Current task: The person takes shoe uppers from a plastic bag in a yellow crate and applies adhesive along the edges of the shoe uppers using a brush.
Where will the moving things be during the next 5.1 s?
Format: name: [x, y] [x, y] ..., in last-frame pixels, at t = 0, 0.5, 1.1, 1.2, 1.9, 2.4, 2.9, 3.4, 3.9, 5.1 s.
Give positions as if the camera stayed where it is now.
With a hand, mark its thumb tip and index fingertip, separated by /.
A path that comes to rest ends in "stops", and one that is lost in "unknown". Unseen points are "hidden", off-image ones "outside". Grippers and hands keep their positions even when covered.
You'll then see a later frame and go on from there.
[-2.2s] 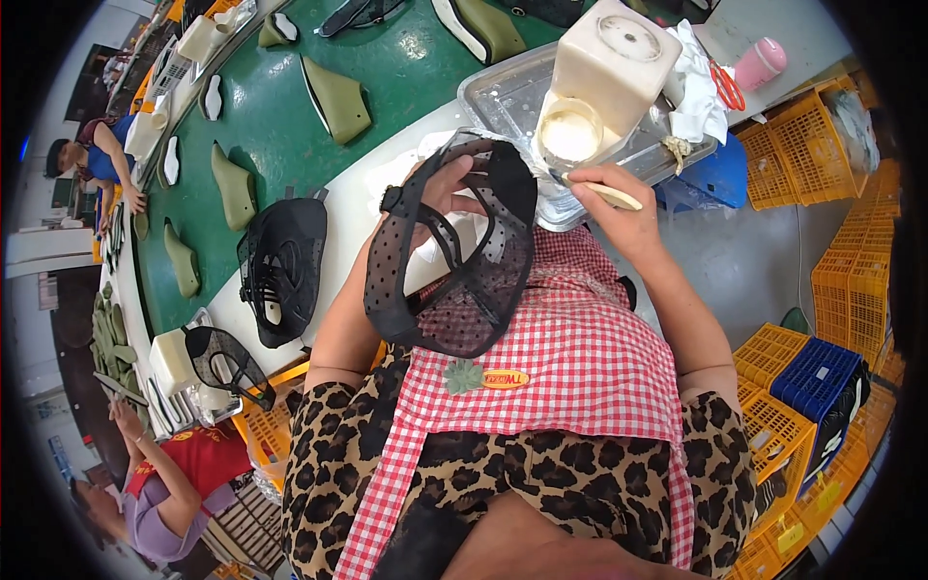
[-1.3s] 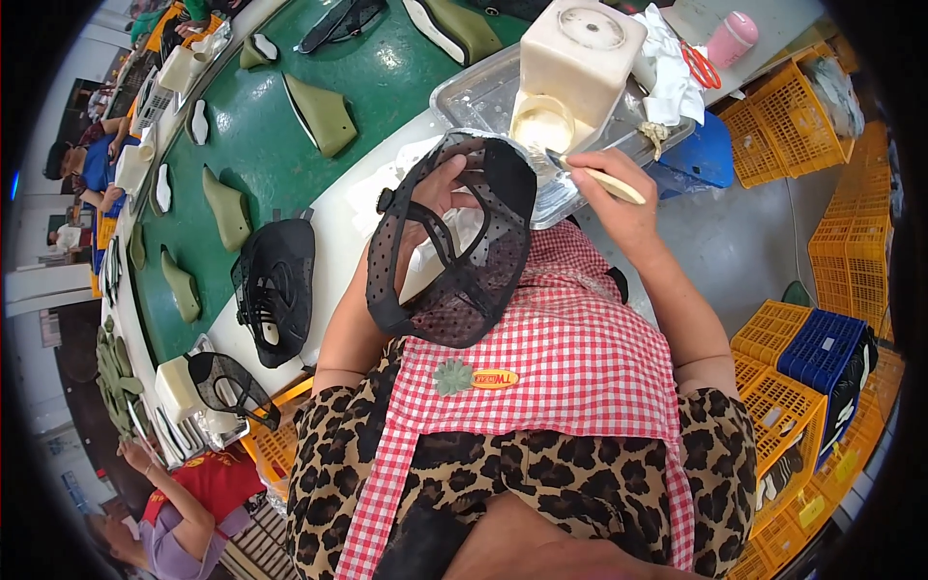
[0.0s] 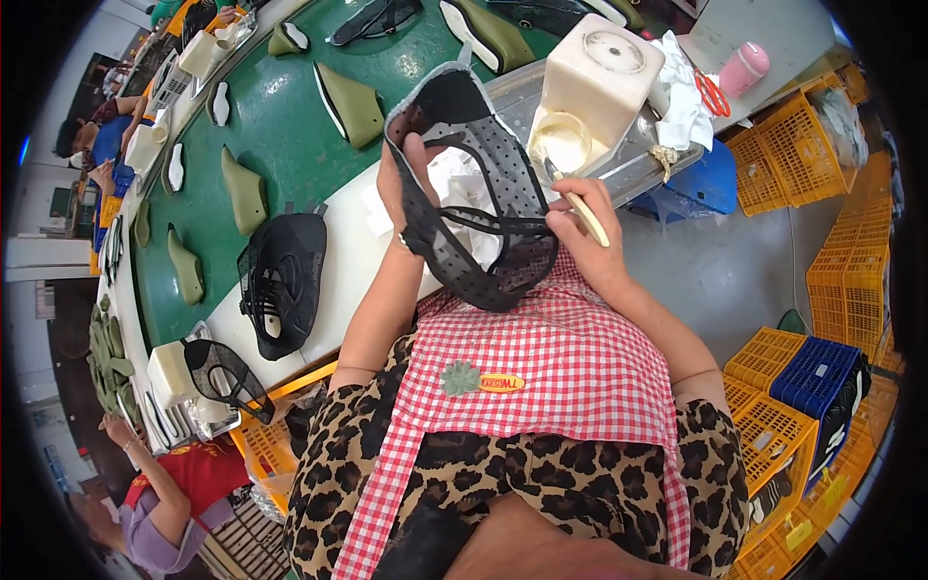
wooden-handled glue brush: [574, 200] [567, 184] [586, 169] [582, 172] [571, 180] [581, 214] [569, 222] [571, 213] [566, 221] [559, 241]
black dotted mesh shoe upper: [471, 188] [477, 174] [472, 167] [474, 166] [459, 167] [431, 164] [425, 170] [441, 164] [458, 187] [472, 245]
left hand: [410, 134]/[408, 106] [449, 157]/[495, 150] [442, 150]/[487, 138] [445, 152]/[490, 139] [418, 142]/[479, 142] [376, 139]/[462, 130] [364, 144]/[448, 125] [390, 158]/[483, 128] [426, 196]/[505, 151] [458, 269]/[526, 174]
right hand: [549, 219]/[555, 189] [537, 211]/[551, 170] [576, 175]/[574, 155] [567, 178]/[566, 158] [561, 188]/[558, 170] [568, 216]/[566, 199] [560, 223]/[558, 208] [561, 213]/[554, 203] [555, 220]/[548, 213] [546, 248]/[537, 243]

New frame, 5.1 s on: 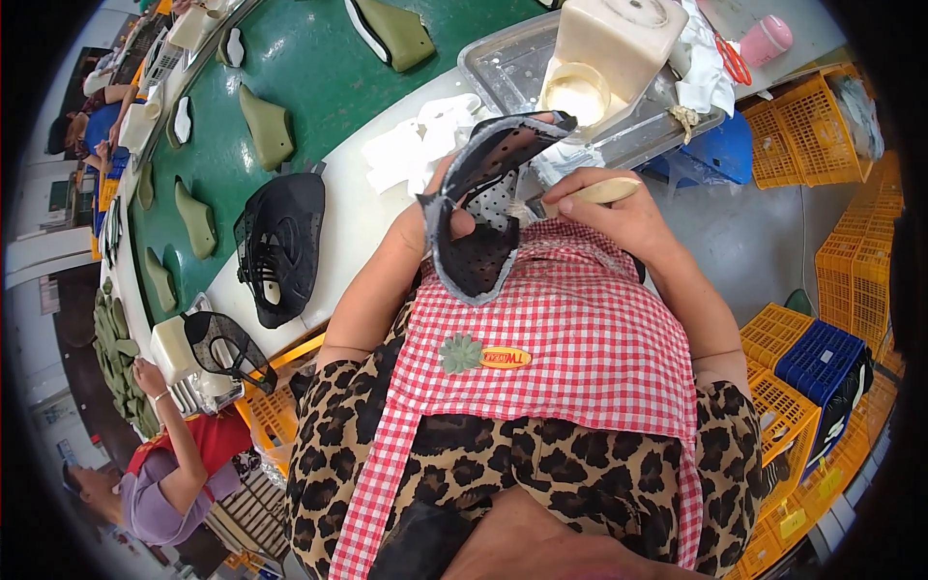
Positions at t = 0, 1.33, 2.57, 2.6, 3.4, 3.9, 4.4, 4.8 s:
wooden-handled glue brush: [576, 199] [609, 125] [499, 60] [500, 57] [572, 121] [555, 135] stops
black dotted mesh shoe upper: [483, 200] [456, 150] [536, 163] [533, 162] [239, 151] [184, 214] stops
black dotted mesh shoe upper: [281, 246] [281, 246] [281, 246] [281, 246] [281, 246] [281, 246] [281, 246] [264, 282]
left hand: [468, 226]/[542, 124] [381, 121]/[468, 100] [472, 215]/[481, 200] [471, 216]/[480, 203] [189, 208]/[192, 196] [173, 259]/[182, 257] [267, 272]/[257, 251] [249, 295]/[243, 272]
right hand: [562, 205]/[552, 200] [586, 141]/[580, 105] [512, 102]/[466, 80] [512, 98]/[466, 75] [557, 147]/[545, 120] [543, 160]/[531, 135] stops

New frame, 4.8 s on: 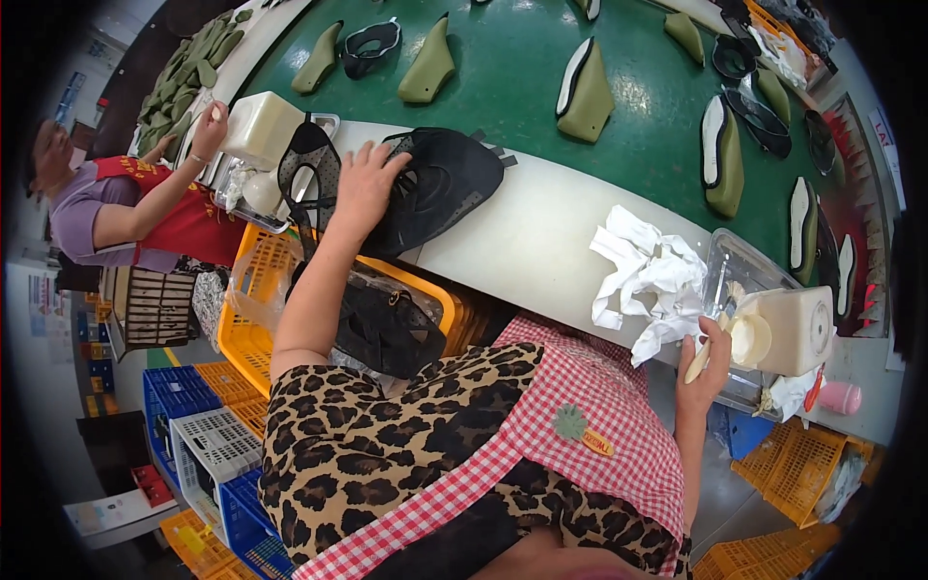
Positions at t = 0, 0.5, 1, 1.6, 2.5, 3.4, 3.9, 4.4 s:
wooden-handled glue brush: [710, 336] [722, 330] [749, 278] [708, 310] [730, 301] [703, 374] [716, 346] [717, 374]
black dotted mesh shoe upper: [426, 187] [455, 200] [632, 276] [603, 327] [581, 330] [604, 303] [606, 320] [606, 305]
left hand: [386, 173]/[403, 153] [430, 158]/[430, 149] [612, 214]/[612, 201] [639, 295]/[675, 279] [648, 314]/[656, 323] [652, 305]/[660, 320] [663, 314]/[669, 322] [671, 287]/[682, 289]
right hand: [691, 337]/[703, 321] [696, 334]/[710, 317] [716, 288]/[734, 260] [691, 313]/[694, 297] [720, 294]/[724, 290] [702, 367]/[700, 361] [706, 350]/[714, 337] [709, 370]/[717, 360]

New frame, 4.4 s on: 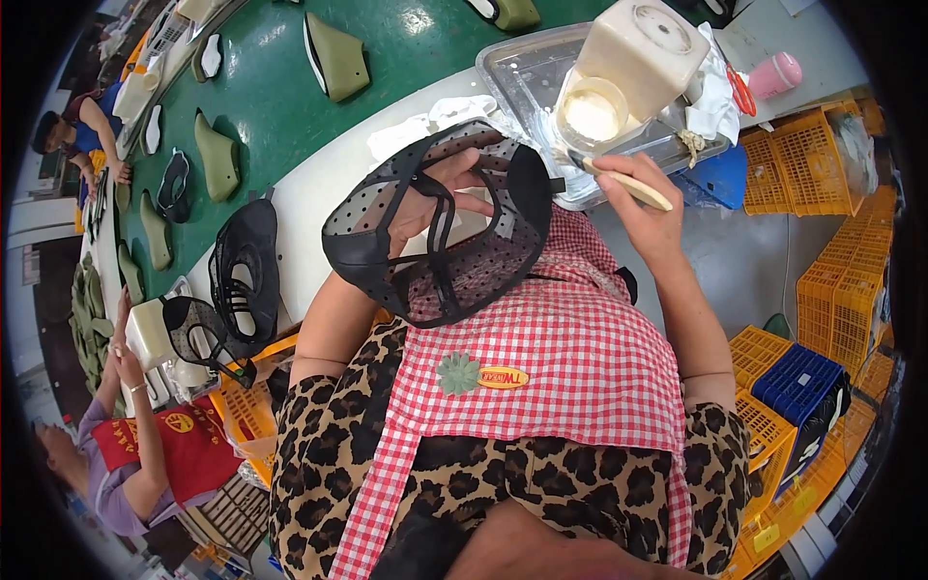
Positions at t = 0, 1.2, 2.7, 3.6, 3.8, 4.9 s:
wooden-handled glue brush: [612, 177] [638, 172] [591, 193] [580, 157] [590, 152] [572, 187]
black dotted mesh shoe upper: [438, 223] [464, 191] [455, 164] [469, 146] [466, 155] [431, 144]
left hand: [475, 151]/[499, 138] [490, 119]/[514, 102] [425, 87]/[435, 50] [456, 114]/[479, 81] [459, 116]/[479, 87] [417, 104]/[441, 77]
right hand: [601, 181]/[599, 165] [633, 172]/[634, 159] [583, 196]/[583, 180] [552, 183]/[569, 145] [574, 158]/[575, 136] [565, 192]/[563, 175]

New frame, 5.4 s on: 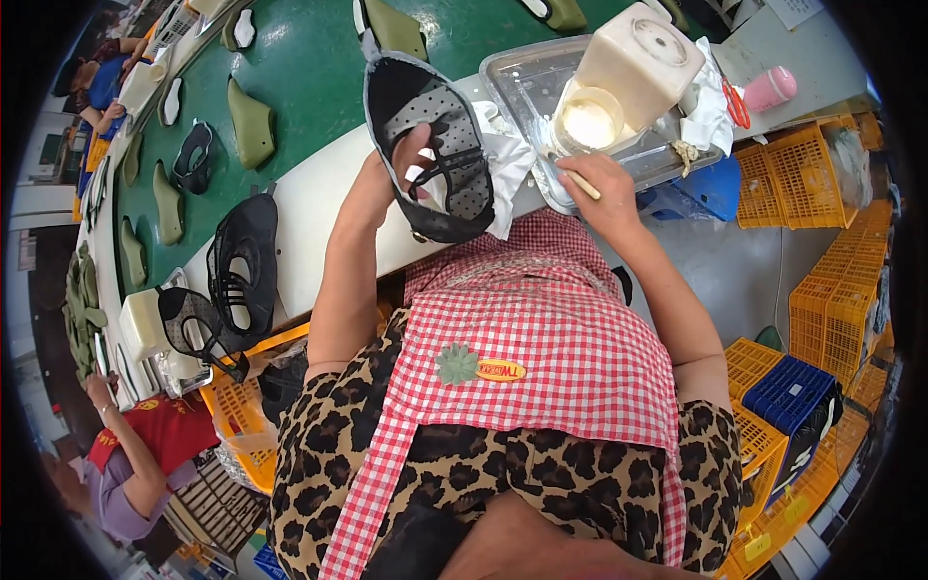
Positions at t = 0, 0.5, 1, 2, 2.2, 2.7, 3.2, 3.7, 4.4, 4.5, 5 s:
wooden-handled glue brush: [574, 177] [611, 184] [555, 192] [576, 195] [564, 204] [552, 238] [561, 263] [549, 193] [550, 195] [547, 202] [591, 189]
black dotted mesh shoe upper: [429, 148] [418, 147] [417, 136] [473, 215] [473, 220] [487, 209] [479, 195] [457, 225] [435, 231] [420, 208] [335, 111]
left hand: [422, 126]/[430, 128] [388, 116]/[454, 127] [378, 106]/[462, 112] [449, 178]/[513, 133] [442, 188]/[518, 132] [497, 196]/[511, 129] [467, 201]/[484, 109] [410, 213]/[481, 121] [380, 197]/[477, 124] [363, 179]/[461, 118] [293, 97]/[330, 89]
right hand: [568, 177]/[565, 161] [596, 187]/[590, 180] [551, 195]/[551, 179] [559, 199]/[557, 186] [552, 206]/[549, 193] [545, 246]/[537, 232] [554, 276]/[540, 263] [540, 200]/[531, 192] [539, 194]/[534, 185] [540, 203]/[536, 198] [593, 186]/[583, 178]

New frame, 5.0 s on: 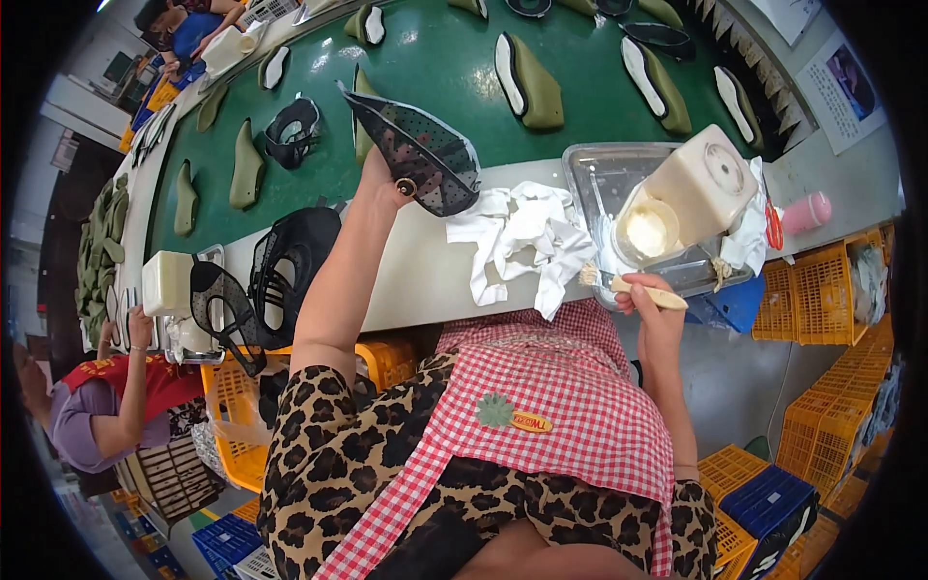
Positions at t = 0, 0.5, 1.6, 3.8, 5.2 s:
wooden-handled glue brush: [632, 289] [633, 294] [638, 278] [655, 263] [668, 292]
black dotted mesh shoe upper: [416, 151] [442, 82] stops
black dotted mesh shoe upper: [291, 270] [291, 270] [337, 250] [516, 284] [522, 269]
left hand: [388, 127]/[423, 132] [376, 105]/[375, 114] [280, 236]/[273, 237] [571, 250]/[586, 263] [571, 212]/[586, 208]
right hand: [634, 287]/[627, 278] [636, 293]/[631, 283] [622, 276]/[622, 263] [644, 262]/[642, 251] [658, 287]/[661, 277]

